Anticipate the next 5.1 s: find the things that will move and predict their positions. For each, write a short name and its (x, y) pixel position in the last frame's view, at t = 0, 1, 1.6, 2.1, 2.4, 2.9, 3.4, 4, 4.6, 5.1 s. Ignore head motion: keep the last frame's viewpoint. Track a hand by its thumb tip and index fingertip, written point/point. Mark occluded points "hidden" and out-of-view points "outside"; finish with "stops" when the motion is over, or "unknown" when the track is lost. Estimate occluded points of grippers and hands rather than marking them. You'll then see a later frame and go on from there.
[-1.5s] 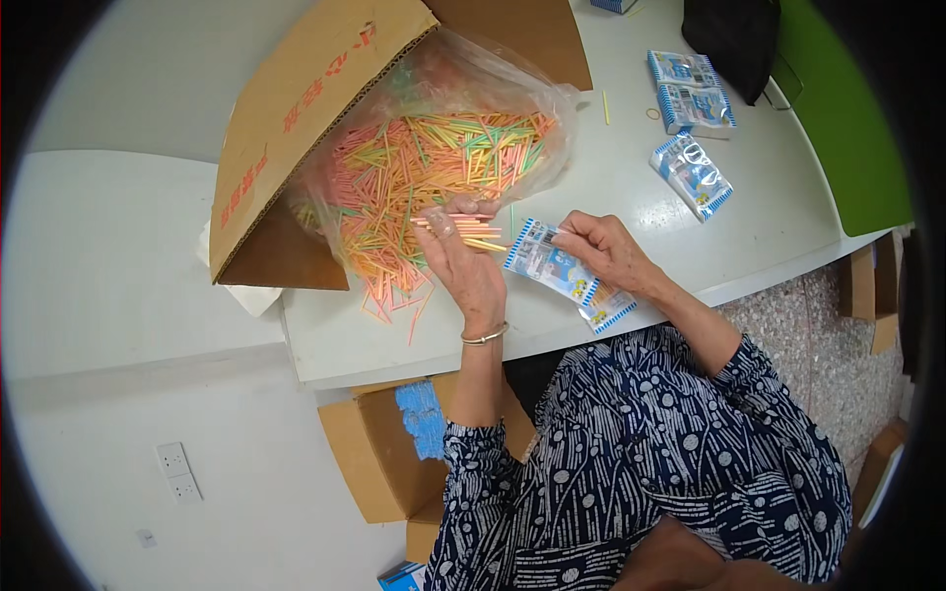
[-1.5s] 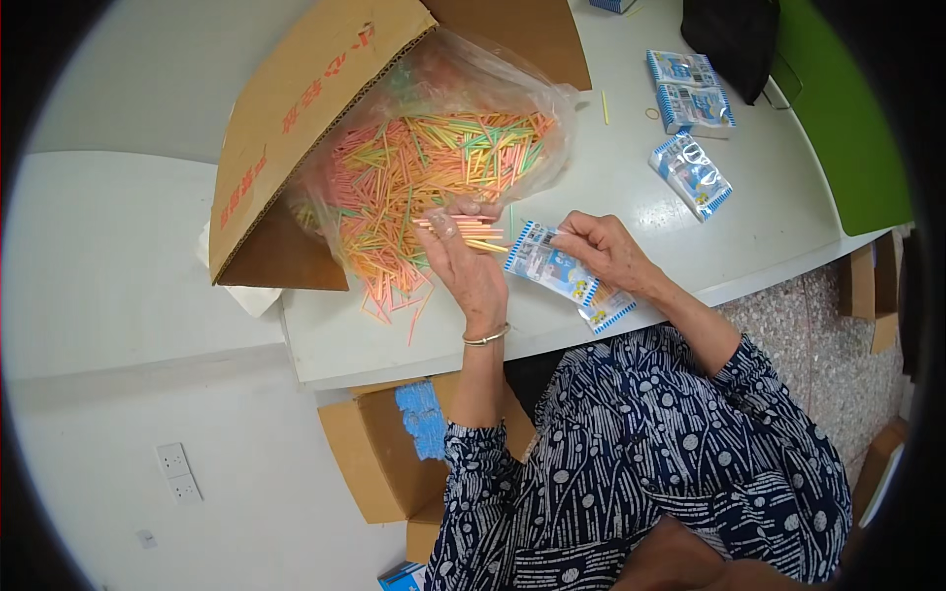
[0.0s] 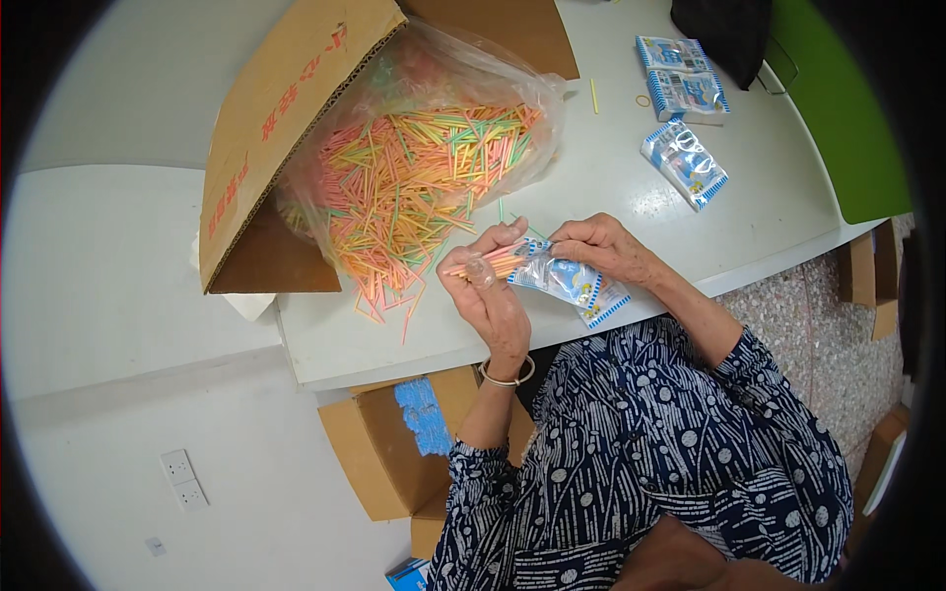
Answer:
blue and clear plastic packet: (554, 273) (562, 268) (584, 226) (569, 237) (569, 233) (562, 257) (578, 261) (590, 269) (600, 278) (600, 278)
few colorful candy straws: hidden hidden (487, 249) (473, 227) (463, 210) (508, 224) hidden hidden hidden hidden
left hand: (474, 259)/(479, 251) (534, 254)/(516, 219) (482, 278)/(479, 259) (492, 256)/(497, 238) (473, 238)/(466, 211) (506, 232)/(485, 210) (545, 260)/(539, 235) (475, 278)/(478, 253) (420, 211)/(407, 174) (432, 178)/(424, 153)
right hand: (555, 249)/(547, 259) (552, 255)/(536, 241) (584, 238)/(574, 233) (567, 246)/(556, 245) (566, 242)/(555, 241) (561, 258)/(548, 261) (564, 257)/(554, 263) (595, 248)/(595, 212) (685, 159)/(695, 136) (692, 146)/(698, 138)

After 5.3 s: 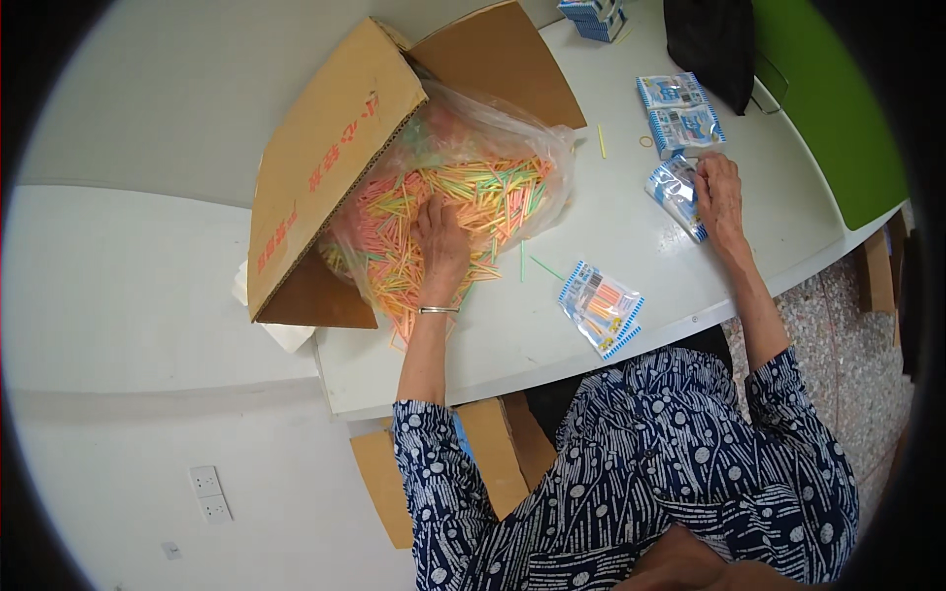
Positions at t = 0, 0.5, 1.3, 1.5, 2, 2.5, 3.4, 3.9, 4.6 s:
blue and clear plastic packet: (678, 192) (650, 197) (564, 270) (551, 274) (555, 276) (549, 275) (553, 272) (556, 280) (558, 285)
bunch of colorful candy straws: (440, 211) (463, 264) (467, 274) (467, 262) (501, 255) (498, 257) (459, 266) (470, 262) (492, 269)
left hand: (455, 228)/(451, 204) (457, 251)/(467, 250) (465, 259)/(474, 260) (468, 244)/(480, 246) (517, 251)/(517, 252) (510, 254)/(510, 253) (445, 242)/(460, 249) (459, 239)/(478, 243) (491, 247)/(511, 245)
right hand: (699, 174)/(701, 170) (670, 184)/(668, 174) (574, 247)/(570, 250) (557, 251)/(556, 251) (551, 260)/(554, 251) (547, 263)/(559, 267) (553, 260)/(554, 270) (558, 273)/(553, 280) (556, 273)/(553, 285)

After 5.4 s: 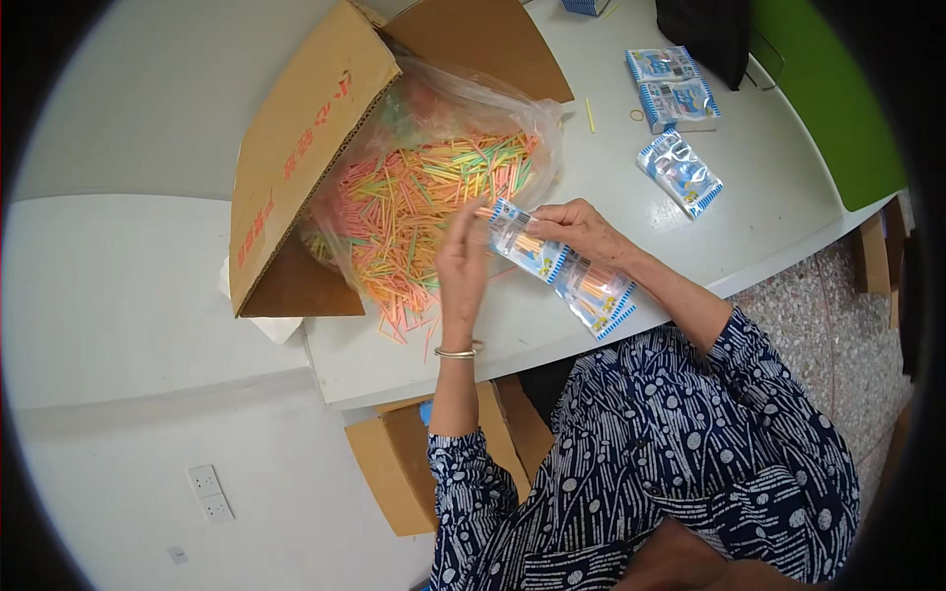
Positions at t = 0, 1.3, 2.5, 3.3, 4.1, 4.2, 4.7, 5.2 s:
blue and clear plastic packet: (529, 242) (586, 293) stops
blue and clear plastic packet: hidden (671, 165) (673, 158) (569, 232) (554, 244) (555, 244) (554, 236) (552, 235)
bunch of colorful candy straws: hidden hidden hidden hidden (422, 286) (423, 283) (409, 267) (441, 262)
left hand: (483, 225)/(471, 202) (542, 280)/(533, 257) (485, 278)/(483, 269) (458, 287)/(415, 281) (436, 274)/(411, 289) (435, 276)/(418, 285) (416, 269)/(424, 273) (436, 251)/(445, 247)
right hand: (533, 232)/(521, 236) (669, 191)/(677, 165) (692, 149)/(694, 140) (587, 223)/(581, 217) (573, 245)/(568, 234) stops

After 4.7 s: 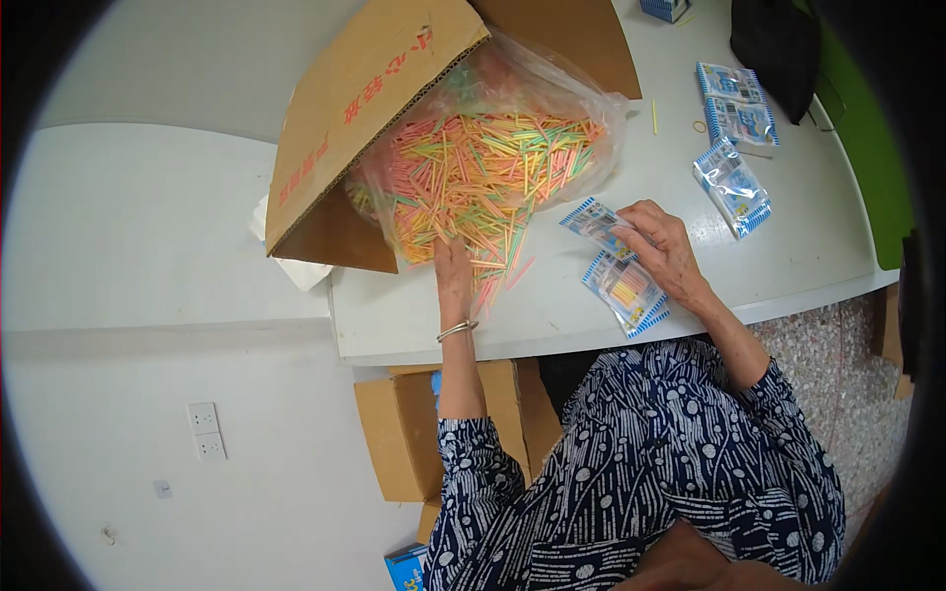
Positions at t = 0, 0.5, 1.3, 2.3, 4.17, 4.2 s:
blue and clear plastic packet: (603, 228) (601, 226) (599, 230) (595, 261) (601, 250) (601, 247)
bunch of colorful candy straws: (449, 233) (485, 233) (530, 252) (532, 240) (568, 222) (568, 219)
left hand: (457, 237)/(463, 242) (482, 222)/(491, 220) (542, 244)/(542, 239) (515, 222)/(529, 218) (499, 263)/(497, 247) (497, 260)/(494, 243)
right hand: (622, 236)/(619, 225) (620, 233)/(618, 225) (616, 233)/(613, 230) (595, 250)/(598, 260) (609, 236)/(599, 240) (607, 236)/(598, 241)

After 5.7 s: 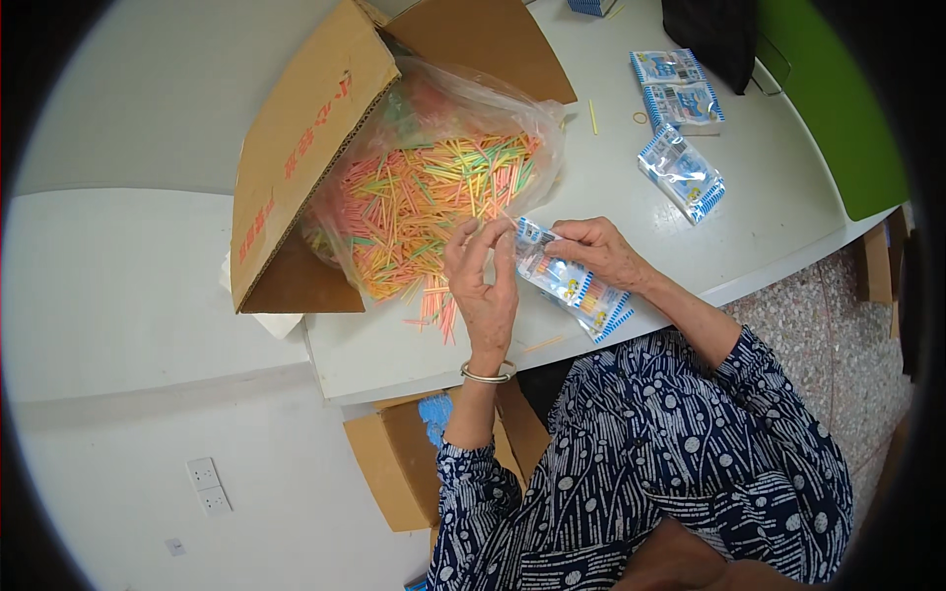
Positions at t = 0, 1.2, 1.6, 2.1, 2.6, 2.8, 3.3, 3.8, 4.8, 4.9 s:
blue and clear plastic packet: (553, 263) (572, 272) (567, 306) stops
blue and clear plastic packet: hidden hidden (673, 168) (673, 168) (678, 173) (679, 168) (679, 162) (681, 140) (566, 239) (557, 243)
bunch of colorful candy straws: hidden hidden hidden (438, 308) (441, 304) (438, 297) (420, 282) (412, 271) (424, 278) (420, 278)
left hand: (505, 241)/(502, 228) (561, 261)/(548, 234) (544, 292)/(523, 265) (506, 332)/(502, 317) (460, 312)/(417, 305) (454, 308)/(426, 295) (431, 296)/(426, 286) (423, 276)/(411, 267) (422, 273)/(422, 265) (420, 272)/(420, 263)
right hand: (548, 250)/(546, 260) (575, 289)/(575, 287) (665, 196)/(675, 165) (693, 167)/(703, 147) (690, 157)/(699, 138) (692, 154)/(698, 133) (694, 150)/(694, 125) (698, 146)/(698, 135) (587, 236)/(586, 232) (577, 241)/(574, 237)

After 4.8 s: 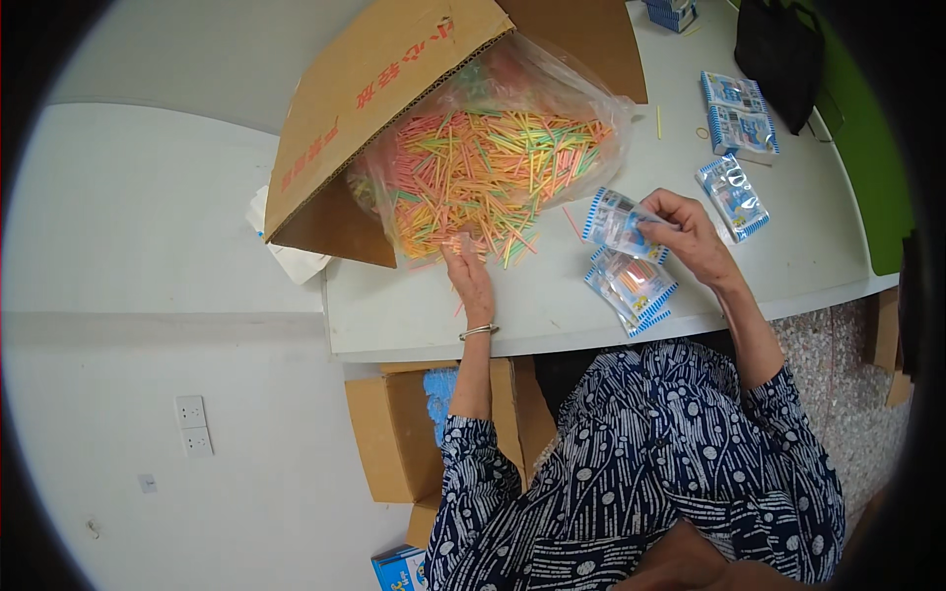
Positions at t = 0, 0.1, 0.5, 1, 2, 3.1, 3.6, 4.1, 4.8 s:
blue and clear plastic packet: (627, 226) (618, 228) (597, 243) (588, 238) (578, 253) (586, 259) (588, 256) (587, 257) (598, 270)
bunch of colorful candy straws: (466, 244) (462, 243) (468, 244) (461, 238) (481, 219) (528, 234) (581, 255) hidden hidden
left hand: (465, 238)/(465, 231) (463, 237)/(463, 229) (470, 239)/(473, 230) (464, 236)/(464, 225) (449, 194)/(474, 198) (521, 220)/(535, 217) (545, 229)/(552, 203) (577, 243)/(560, 200) (592, 259)/(585, 227)
right hand: (643, 229)/(642, 226) (633, 232)/(629, 228) (608, 244)/(600, 243) (589, 240)/(594, 246) (580, 245)/(573, 252) (590, 246)/(575, 254) (592, 237)/(572, 250) (595, 274)/(586, 272) (601, 285)/(597, 289)

